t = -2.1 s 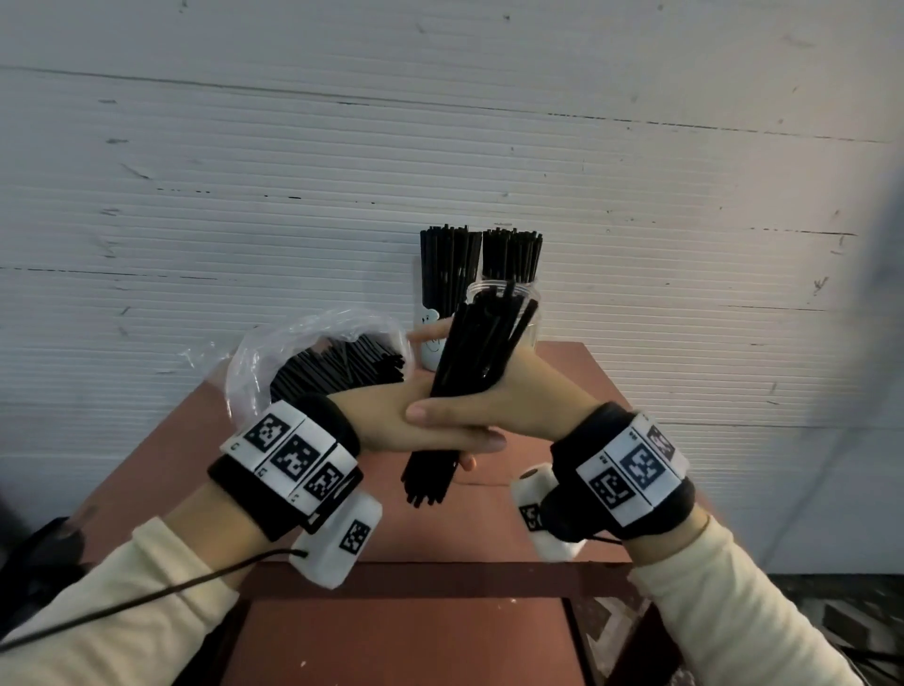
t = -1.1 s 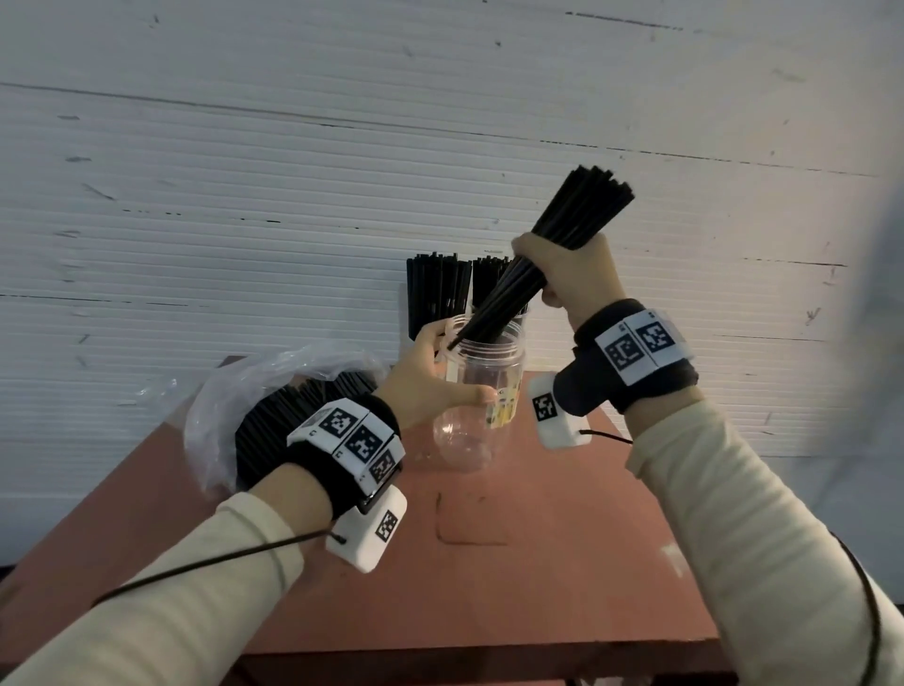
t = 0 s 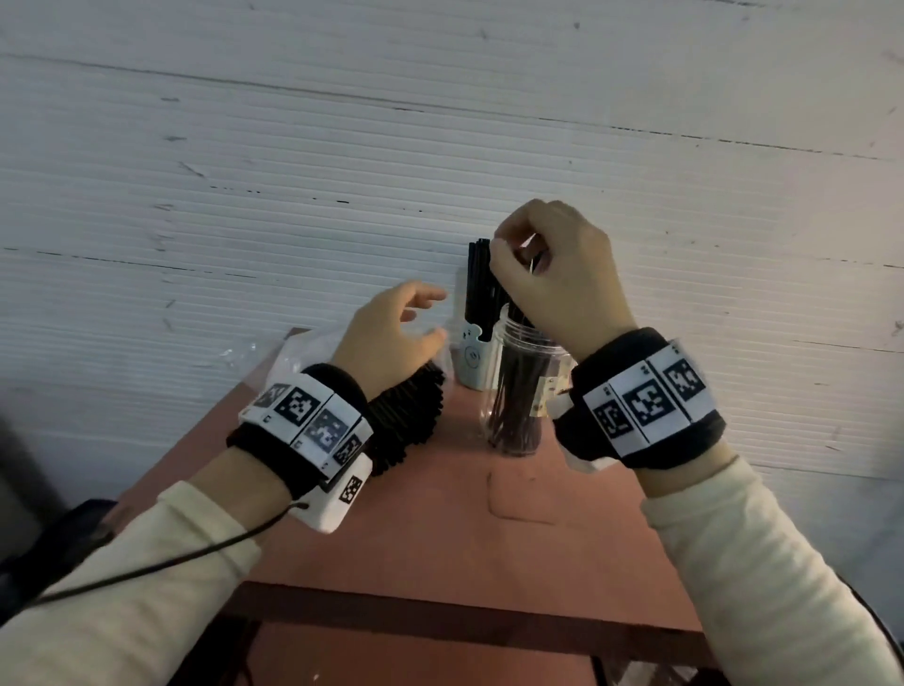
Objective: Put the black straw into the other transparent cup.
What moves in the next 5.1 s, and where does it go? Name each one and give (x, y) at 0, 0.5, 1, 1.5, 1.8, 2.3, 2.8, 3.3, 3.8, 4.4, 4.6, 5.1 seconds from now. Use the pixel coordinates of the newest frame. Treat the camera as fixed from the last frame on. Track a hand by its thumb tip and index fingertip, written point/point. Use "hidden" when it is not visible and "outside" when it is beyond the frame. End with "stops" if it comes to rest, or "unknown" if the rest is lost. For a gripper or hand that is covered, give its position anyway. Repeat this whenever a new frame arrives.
transparent plastic cup with yellow label: (520, 388) (520, 388) (520, 388) (520, 388) (520, 388) (520, 388) (520, 388) (520, 388) (520, 388) (520, 388) (526, 388) (539, 388)
bundle of black straws: hidden hidden (373, 404) (389, 396) (411, 387) (497, 366) (483, 401) (480, 420) (479, 417) (464, 395) (509, 409) (683, 210)
left hand: (445, 330)/(446, 292) (298, 375)/(337, 340) (312, 366)/(334, 329) (319, 376)/(327, 330) (380, 417)/(401, 336) (493, 388)/(480, 381) (533, 409)/(518, 406) (525, 449)/(516, 432) (526, 456)/(519, 457) (525, 420)/(502, 448) (543, 481)/(543, 473) (572, 368)/(495, 274)
right hand: (497, 241)/(499, 244) (338, 420)/(349, 384) (364, 421)/(349, 414) (396, 404)/(374, 397) (433, 417)/(403, 408) (497, 378)/(471, 339) (491, 302)/(464, 271) (461, 347)/(451, 329) (456, 352)/(455, 314) (465, 370)/(521, 254) (461, 447)/(461, 397) (639, 190)/(665, 213)

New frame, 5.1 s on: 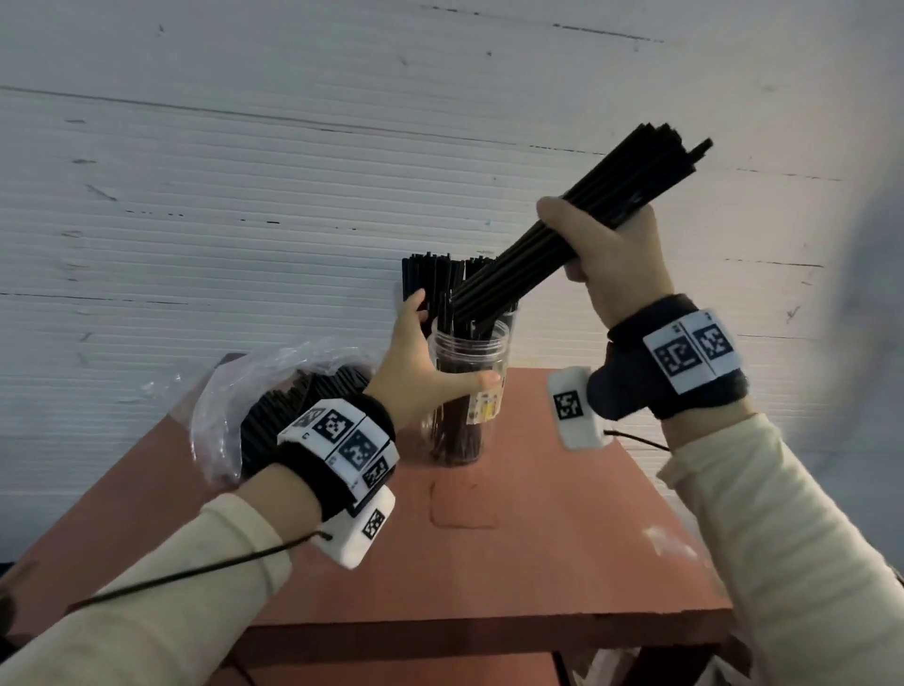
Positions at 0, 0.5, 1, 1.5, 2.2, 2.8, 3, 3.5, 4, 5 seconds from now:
transparent plastic cup with yellow label: (468, 396) (467, 395) (464, 394) (464, 398) (466, 399) (460, 379) stops
bundle of black straws: (579, 223) (502, 270) (478, 316) (463, 354) hidden hidden hidden hidden hidden hidden
bundle of black straws: hidden hidden hidden hidden hidden hidden hidden (293, 436) (316, 420) (408, 434)
left hand: (499, 374)/(424, 289) (491, 382)/(448, 312) (497, 382)/(453, 315) (486, 379)/(452, 314) (493, 381)/(447, 311) (266, 359)/(280, 331) (244, 415)/(272, 373) (228, 416)/(264, 369) (241, 420)/(256, 364) (463, 450)/(454, 433)
right hand: (540, 207)/(564, 227) (473, 264)/(497, 270) (436, 300)/(453, 312) (446, 279)/(435, 273) (462, 284)/(445, 287) (314, 383)/(321, 394) (259, 443)/(279, 419) (280, 466)/(255, 439) (307, 430)/(287, 422) (381, 339)/(367, 330)

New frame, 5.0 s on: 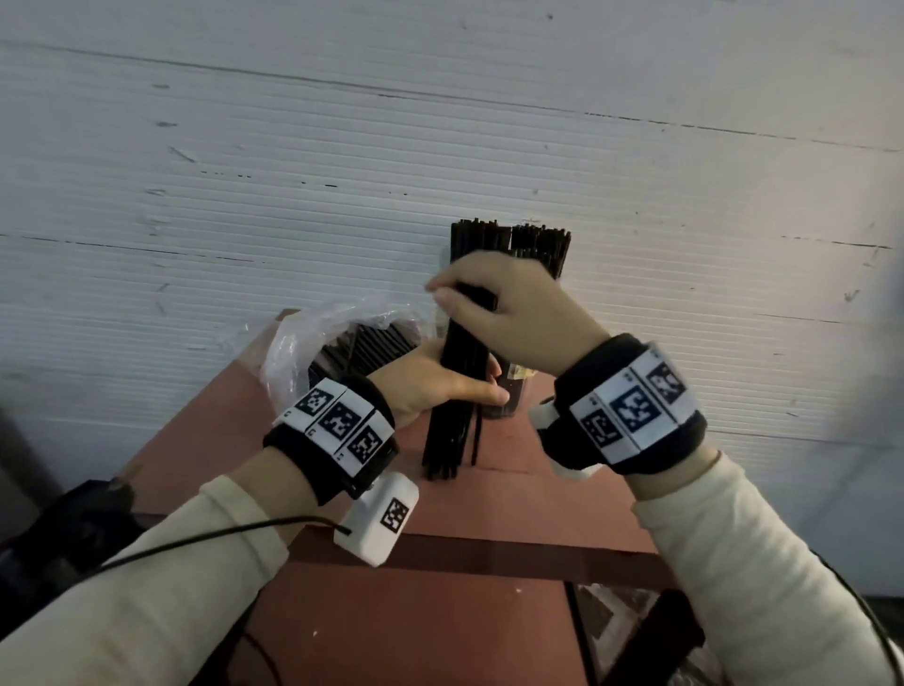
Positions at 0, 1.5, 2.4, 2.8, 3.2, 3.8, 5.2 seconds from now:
transparent plastic cup with yellow label: (506, 385) (509, 349) (508, 352) (507, 350) (504, 330) stops
bundle of black straws: (458, 376) (597, 208) (508, 313) hidden hidden hidden hidden
bundle of black straws: hidden hidden hidden hidden hidden (363, 381) (392, 361)
left hand: (505, 396)/(498, 381) (539, 335)/(485, 263) (524, 337)/(498, 276) (528, 340)/(484, 271) (362, 304)/(378, 280) (309, 365)/(343, 321) (380, 394)/(388, 319)
right hand: (441, 286)/(427, 279) (584, 185)/(596, 189) (498, 248)/(487, 241) (490, 251)/(487, 218) (387, 317)/(387, 319) (332, 434)/(320, 373) (415, 392)/(388, 390)

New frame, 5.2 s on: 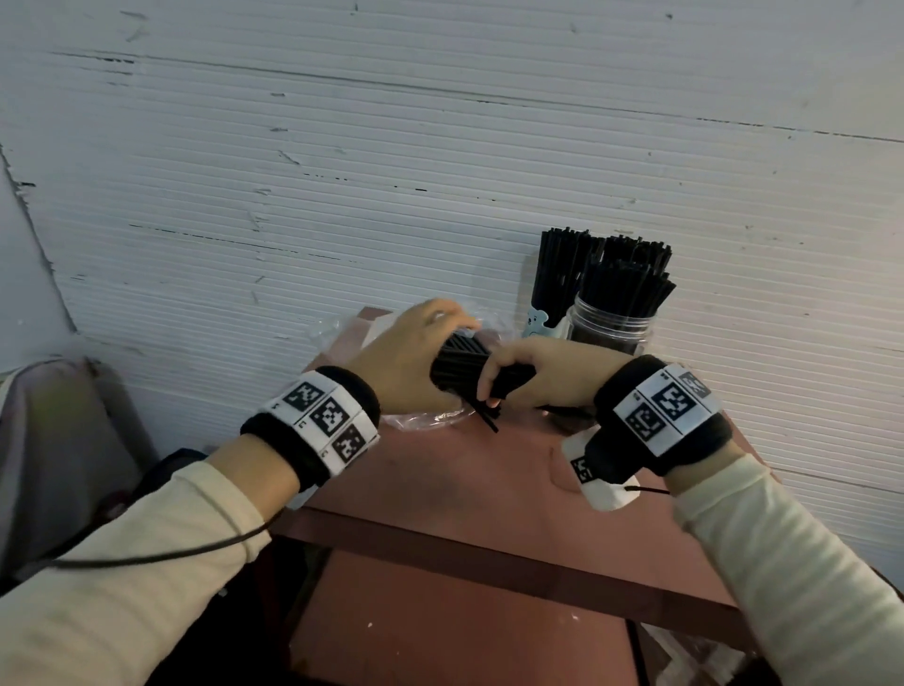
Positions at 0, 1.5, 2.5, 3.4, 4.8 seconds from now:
transparent plastic cup with yellow label: (605, 342) (605, 342) (608, 368) stops
bundle of black straws: (477, 369) (545, 390) (728, 205) (617, 299) hidden
left hand: (467, 402)/(478, 327) (587, 437)/(579, 439) (644, 366)/(574, 266) (630, 366)/(596, 297) (504, 315)/(520, 283)
right hand: (504, 403)/(477, 399) (545, 328)/(541, 298) (706, 175)/(709, 189) (622, 221)/(676, 141) (546, 291)/(533, 288)

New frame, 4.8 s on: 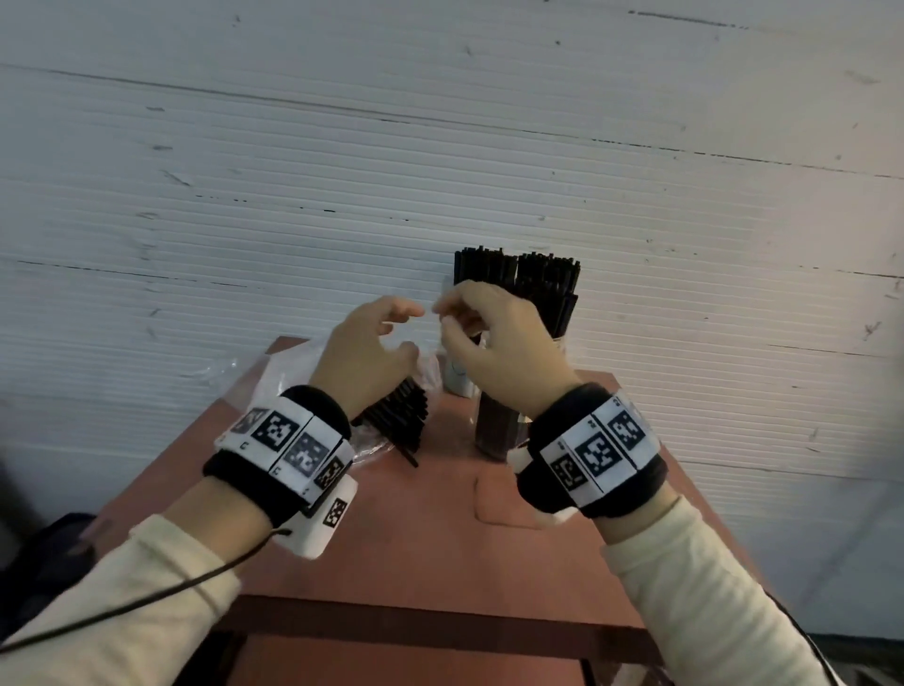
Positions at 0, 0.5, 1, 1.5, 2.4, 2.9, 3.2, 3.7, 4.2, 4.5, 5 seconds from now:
bundle of black straws: hidden (377, 405) (362, 409) (363, 408) (467, 392) (486, 383) (473, 410) (467, 417) (459, 424) (465, 432) (491, 416)
left hand: (413, 344)/(426, 309) (284, 397)/(336, 357) (300, 380)/(331, 342) (295, 380)/(322, 337) (452, 412)/(456, 401) (550, 398)/(524, 405) (526, 422)/(521, 412) (521, 436)/(510, 407) (495, 462)/(496, 447) (510, 453)/(502, 466) (530, 458)/(521, 484)
right hand: (448, 319)/(435, 316) (367, 409)/(384, 376) (362, 412)/(344, 388) (379, 401)/(358, 398) (455, 423)/(427, 390) (490, 281)/(462, 250) (452, 329)/(437, 288) (447, 342)/(443, 320) (446, 353)/(444, 321) (456, 361)/(451, 339) (455, 441)/(460, 366)

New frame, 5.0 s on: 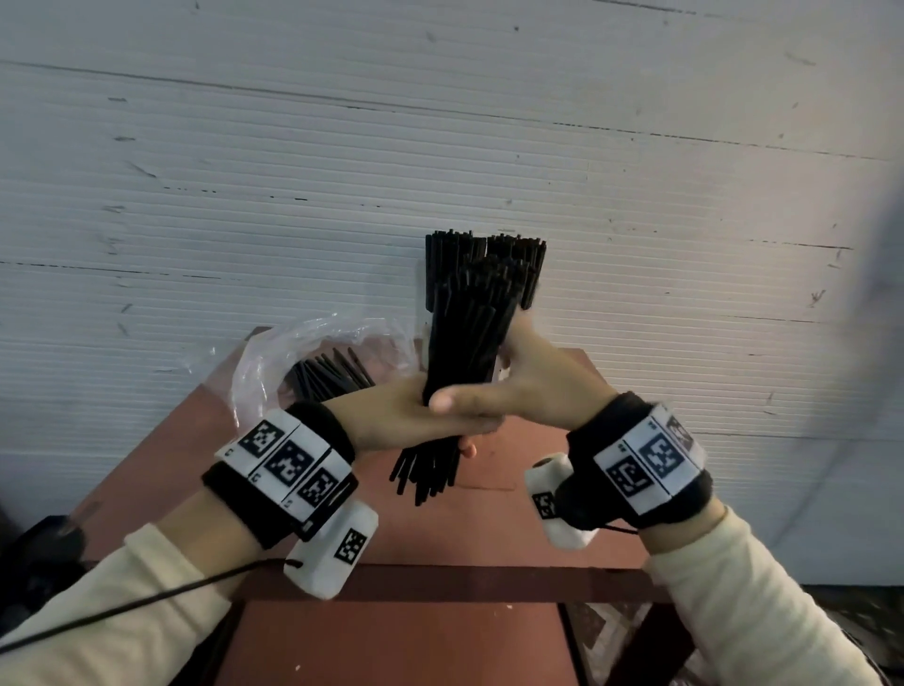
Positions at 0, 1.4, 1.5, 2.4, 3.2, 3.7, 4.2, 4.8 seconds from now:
bundle of black straws: (458, 379) (531, 207) (528, 211) (528, 224) (488, 333) hidden hidden hidden
left hand: (496, 417)/(487, 439) (516, 352)/(484, 285) (510, 352)/(494, 290) (513, 324)/(491, 287) (501, 353)/(472, 300) (501, 356)/(475, 301) (334, 308)/(351, 287) (269, 369)/(313, 335)
right hand: (423, 401)/(428, 336) (505, 200)/(523, 204) (500, 200)/(514, 204) (492, 216)/(500, 226) (479, 264)/(467, 252) (467, 283)/(466, 251) (372, 324)/(368, 329) (327, 429)/(322, 376)

